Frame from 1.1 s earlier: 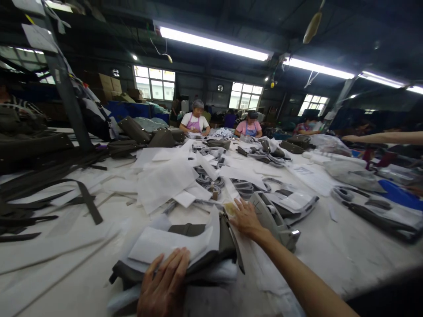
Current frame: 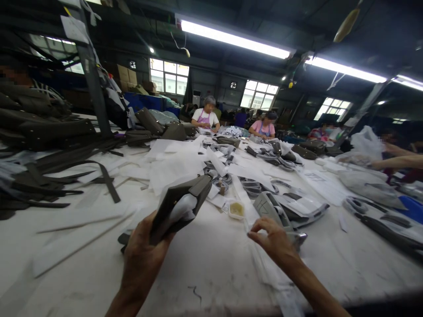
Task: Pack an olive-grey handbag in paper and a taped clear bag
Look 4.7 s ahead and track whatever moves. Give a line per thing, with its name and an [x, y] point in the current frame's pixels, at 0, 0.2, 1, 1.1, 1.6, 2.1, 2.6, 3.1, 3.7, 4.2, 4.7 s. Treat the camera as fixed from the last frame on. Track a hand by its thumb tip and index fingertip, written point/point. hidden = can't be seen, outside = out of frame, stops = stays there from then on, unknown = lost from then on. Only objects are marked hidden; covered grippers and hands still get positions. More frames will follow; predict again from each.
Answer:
olive-grey handbag with white padding sheets: [177, 210] [184, 217] [181, 214] [183, 212] [193, 240] [191, 245] [188, 252] [180, 247] [184, 244] [189, 244] [188, 241]
thin white paper strip: [255, 240] [218, 271] [217, 244] [214, 242] [208, 200] [204, 202] [204, 205] [203, 237] [214, 269] [220, 262] [214, 223]
left hand: [169, 228]/[160, 212] [174, 232]/[170, 216] [172, 232]/[167, 214] [172, 232]/[167, 214] [196, 258]/[206, 244] [196, 263]/[204, 250] [203, 275]/[207, 259] [203, 273]/[207, 260] [199, 277]/[208, 257] [201, 270]/[209, 251] [198, 265]/[206, 248]
right hand: [249, 235]/[252, 238] [221, 283]/[222, 282] [220, 227]/[215, 228] [214, 219]/[207, 220] [240, 212]/[236, 211] [205, 208]/[204, 202] [203, 205]/[207, 206] [216, 251]/[214, 256] [229, 303]/[220, 297] [212, 315]/[204, 312] outside

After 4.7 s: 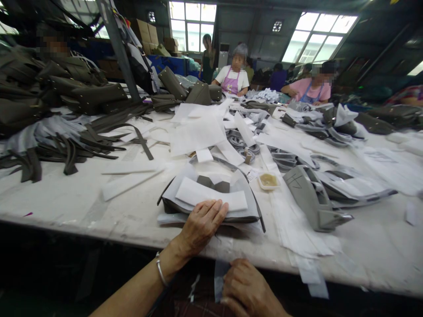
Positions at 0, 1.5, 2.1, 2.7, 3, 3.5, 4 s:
thin white paper strip: [237, 187] [237, 181] [228, 198] [227, 200] [228, 204] [228, 236] [228, 228]
left hand: [219, 218]/[227, 206] [219, 217]/[226, 207] [229, 229]/[228, 216] [224, 222]/[232, 214] [225, 223]/[232, 217] [225, 224]/[232, 219] [224, 227]/[233, 222]
right hand: [225, 301]/[227, 298] [236, 185]/[233, 187] [237, 207]/[233, 205] [247, 258]/[240, 253] [235, 257]/[223, 250] [243, 266]/[228, 265] [241, 245]/[228, 247]

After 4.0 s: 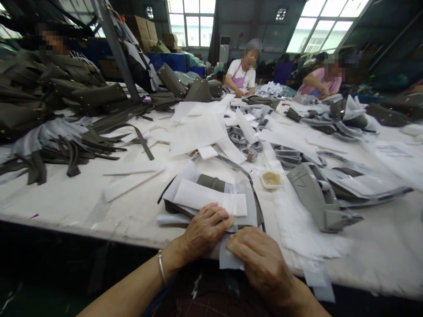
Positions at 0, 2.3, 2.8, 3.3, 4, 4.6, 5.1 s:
thin white paper strip: [229, 231] [231, 201] [233, 200] [230, 202] [228, 201] [227, 197] [228, 194]
piece of clear tape: hidden hidden [357, 228] [312, 219] [229, 195] [229, 200] hidden
left hand: [225, 229]/[234, 223] [237, 230]/[237, 216] [236, 229]/[236, 215] [237, 228]/[237, 218] [237, 230]/[237, 218] [237, 230]/[237, 216] [236, 229]/[235, 221]
right hand: [242, 249]/[228, 251] [337, 199]/[335, 205] [361, 229]/[362, 238] [311, 225]/[314, 229] [232, 201]/[227, 188] [234, 202]/[229, 193] [234, 215]/[227, 209]

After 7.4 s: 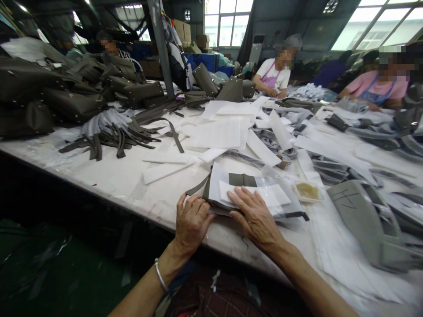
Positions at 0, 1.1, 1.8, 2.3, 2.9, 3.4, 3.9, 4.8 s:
olive-grey handbag with white padding sheets: [246, 195] [248, 194] [249, 194] [246, 195] [248, 194] [250, 195] [249, 195] [255, 197]
left hand: [213, 211]/[209, 208] [212, 209]/[226, 202] [211, 206]/[221, 201] [211, 206]/[221, 199] [213, 207]/[221, 198] [214, 209]/[223, 198] [215, 211]/[222, 198] [230, 209]/[236, 198]
right hand: [234, 212]/[228, 194] [229, 209]/[225, 196] [240, 196]/[240, 185] [257, 191]/[263, 182] [222, 204]/[228, 185] [224, 212]/[224, 190] [227, 211]/[224, 194] [235, 208]/[228, 191]

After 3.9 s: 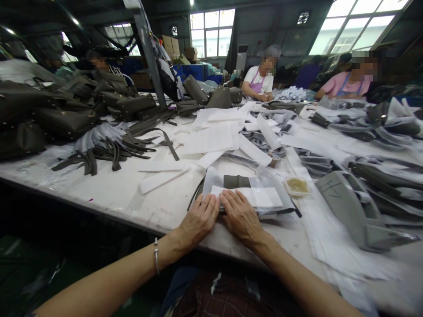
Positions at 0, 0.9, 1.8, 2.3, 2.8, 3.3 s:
thin white paper strip: hidden hidden hidden hidden [314, 213] [324, 227]
left hand: [213, 213]/[219, 200] [226, 209]/[231, 199] [221, 213]/[230, 204] stops
right hand: [224, 213]/[220, 196] [231, 208]/[224, 192] [212, 189]/[216, 187] [284, 172]/[277, 167] [294, 187]/[295, 188] [334, 224]/[332, 220]

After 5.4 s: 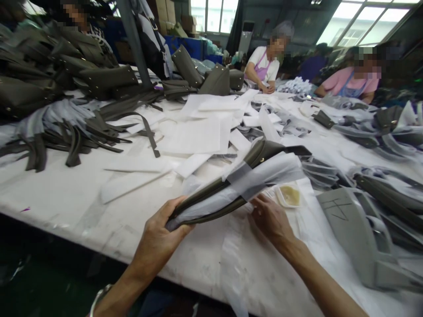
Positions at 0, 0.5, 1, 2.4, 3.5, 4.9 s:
olive-grey handbag with white padding sheets: [235, 187] [245, 206] [240, 219] [241, 220] [239, 217] [237, 218]
thin white paper strip: [245, 180] [260, 200] [269, 212] stops
thin white paper strip: [234, 251] hidden hidden [217, 204] [218, 204] [212, 200]
left hand: [190, 220]/[188, 200] [189, 231]/[198, 210] [210, 237]/[220, 222] [206, 239]/[216, 219] [208, 238]/[221, 222] [213, 239]/[222, 225]

